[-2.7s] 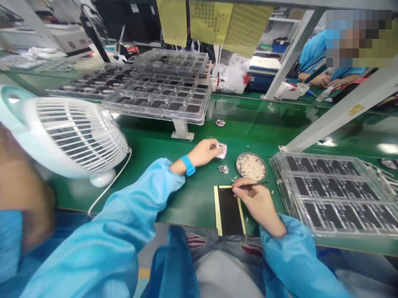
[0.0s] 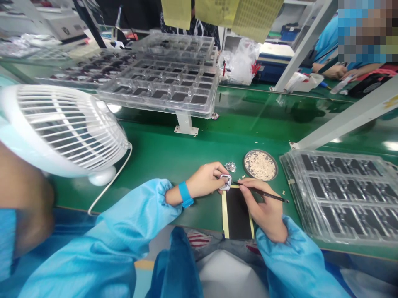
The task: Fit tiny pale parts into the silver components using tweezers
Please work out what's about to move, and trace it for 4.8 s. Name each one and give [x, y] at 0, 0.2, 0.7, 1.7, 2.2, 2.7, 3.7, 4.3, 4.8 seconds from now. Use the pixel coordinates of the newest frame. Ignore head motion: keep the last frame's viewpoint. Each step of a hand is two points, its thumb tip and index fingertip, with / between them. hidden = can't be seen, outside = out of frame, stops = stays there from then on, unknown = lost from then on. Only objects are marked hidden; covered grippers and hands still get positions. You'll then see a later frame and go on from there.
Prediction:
black tweezers: [261, 192] [265, 190] [257, 189] [336, 220] hidden hidden hidden hidden [277, 169]
small silver and purple casing: [226, 182] [227, 180] [228, 178] [226, 170] [223, 171] [221, 172] [221, 173] [241, 175] [241, 185]
clear plastic tray with black pads: [348, 194] [348, 194] [348, 194] [379, 193] hidden hidden hidden hidden hidden
left hand: [230, 181]/[228, 177] [230, 182]/[231, 174] [233, 178]/[234, 170] [236, 169]/[228, 166] [232, 171]/[227, 168] [230, 170]/[224, 166] [232, 172]/[227, 170] [254, 170]/[245, 169] [251, 171]/[246, 172]
right hand: [242, 188]/[242, 185] [245, 188]/[246, 184] [245, 188]/[244, 187] [335, 227]/[342, 229] unknown

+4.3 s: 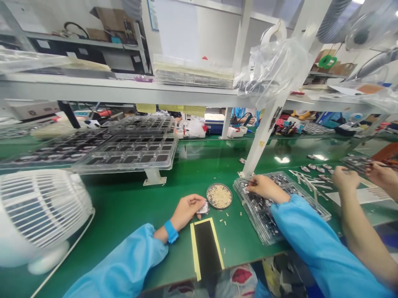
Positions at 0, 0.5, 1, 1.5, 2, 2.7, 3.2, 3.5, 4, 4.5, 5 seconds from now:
small silver and purple casing: [203, 208] [202, 217] [200, 206] [201, 201] [202, 202] [202, 202] [202, 202] [203, 204] [204, 205] [204, 206] [202, 208]
small silver insert: hidden [209, 193] [206, 197] [202, 198] [202, 198] [202, 198] [202, 199] [202, 201] hidden hidden hidden
left hand: [209, 200]/[207, 202] [204, 201]/[205, 204] [195, 194]/[202, 197] [200, 204]/[202, 191] [202, 204]/[203, 192] [203, 206]/[201, 191] [203, 205]/[202, 192] [206, 207]/[204, 195] [204, 205]/[204, 196] [203, 206]/[206, 197] [204, 207]/[205, 201]
right hand: [248, 187]/[251, 188] [208, 196]/[208, 189] [209, 195]/[212, 202] [205, 199]/[206, 204] [206, 199]/[208, 205] [206, 198]/[206, 203] [205, 199]/[211, 204] [205, 201]/[206, 196] [202, 201]/[204, 200] [202, 201]/[207, 204] [201, 203]/[207, 206]

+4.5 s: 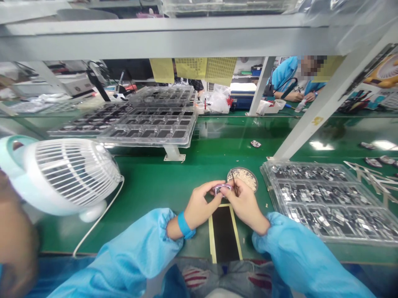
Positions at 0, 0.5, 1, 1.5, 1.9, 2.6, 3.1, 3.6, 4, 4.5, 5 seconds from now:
black tweezers: [234, 183] [234, 187] [235, 189] [234, 188] [261, 188] [267, 202] [242, 201] [233, 197] [247, 201] [244, 204] [243, 201]
small silver and purple casing: [222, 189] [220, 191] [216, 188] [218, 189] [207, 168] [193, 148] stops
small silver and purple casing: [256, 144] [256, 144] [256, 144] [256, 144] [256, 144] [249, 144] [199, 194] [195, 202] [204, 205] stops
left hand: [222, 193]/[226, 182] [223, 194]/[225, 186] [217, 191]/[223, 183] [215, 190]/[222, 181] [205, 168]/[209, 161] [254, 149]/[249, 145] [214, 197]/[216, 192] [208, 200]/[213, 199] [216, 202]/[220, 200] [216, 205]/[222, 201] [216, 201]/[223, 195]
right hand: [222, 187]/[227, 190] [220, 189]/[226, 192] [224, 189]/[223, 188] [228, 187]/[227, 188] [256, 188]/[250, 191] [252, 202]/[251, 200] [228, 206]/[230, 202] [219, 202]/[223, 200] [231, 201]/[234, 200] [228, 204]/[227, 202] [230, 203]/[232, 201]

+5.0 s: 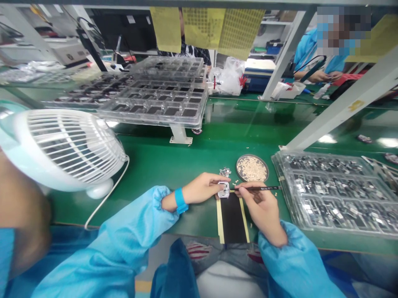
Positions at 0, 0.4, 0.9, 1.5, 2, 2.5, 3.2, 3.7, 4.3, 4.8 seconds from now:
black tweezers: [256, 189] [275, 195] [315, 188] [253, 187] [249, 182] [248, 181] [243, 181] [250, 185] [256, 188] [246, 192]
small silver and purple casing: [223, 190] [230, 185] [231, 187] [231, 186] [233, 183] [234, 185] [236, 185] [248, 189] [242, 187] [235, 188]
left hand: [226, 187]/[233, 181] [227, 179]/[231, 175] [233, 185]/[226, 179] [229, 184]/[233, 175] [234, 192]/[235, 174] [234, 191]/[235, 175] [238, 192]/[238, 179] [240, 193]/[239, 185] [233, 188]/[241, 183] [230, 188]/[238, 183]
right hand: [242, 190]/[244, 188] [267, 194]/[260, 204] [302, 185]/[311, 194] [240, 191]/[238, 190] [237, 185]/[238, 191] [237, 185]/[238, 194] [234, 187]/[235, 187] [237, 189]/[241, 191] [244, 188]/[242, 187] [239, 192]/[236, 188]

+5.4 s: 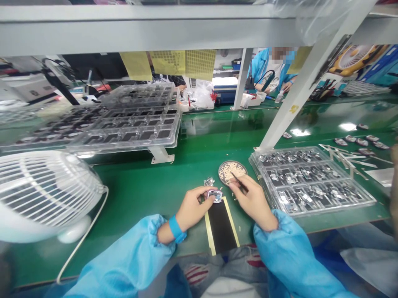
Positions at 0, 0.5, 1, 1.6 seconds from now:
black tweezers: [239, 182] [229, 195] [240, 185] [240, 190]
small silver and purple casing: [214, 196] [216, 196] [197, 151] [188, 149]
left hand: [213, 196]/[218, 190] [217, 196]/[220, 192] [198, 153]/[199, 147] [211, 187]/[204, 180]
right hand: [232, 184]/[230, 180] [224, 195]/[223, 194] [236, 186]/[234, 191] [237, 195]/[238, 202]

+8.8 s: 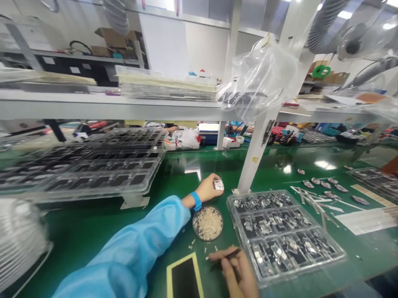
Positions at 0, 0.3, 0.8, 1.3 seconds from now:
black tweezers: hidden [221, 258] [209, 245] [214, 239]
small silver and purple casing: [218, 185] [183, 235] [179, 264] [182, 263]
left hand: [223, 194]/[222, 182] [190, 245]/[192, 226] [184, 260]/[189, 255] [182, 259]/[190, 255]

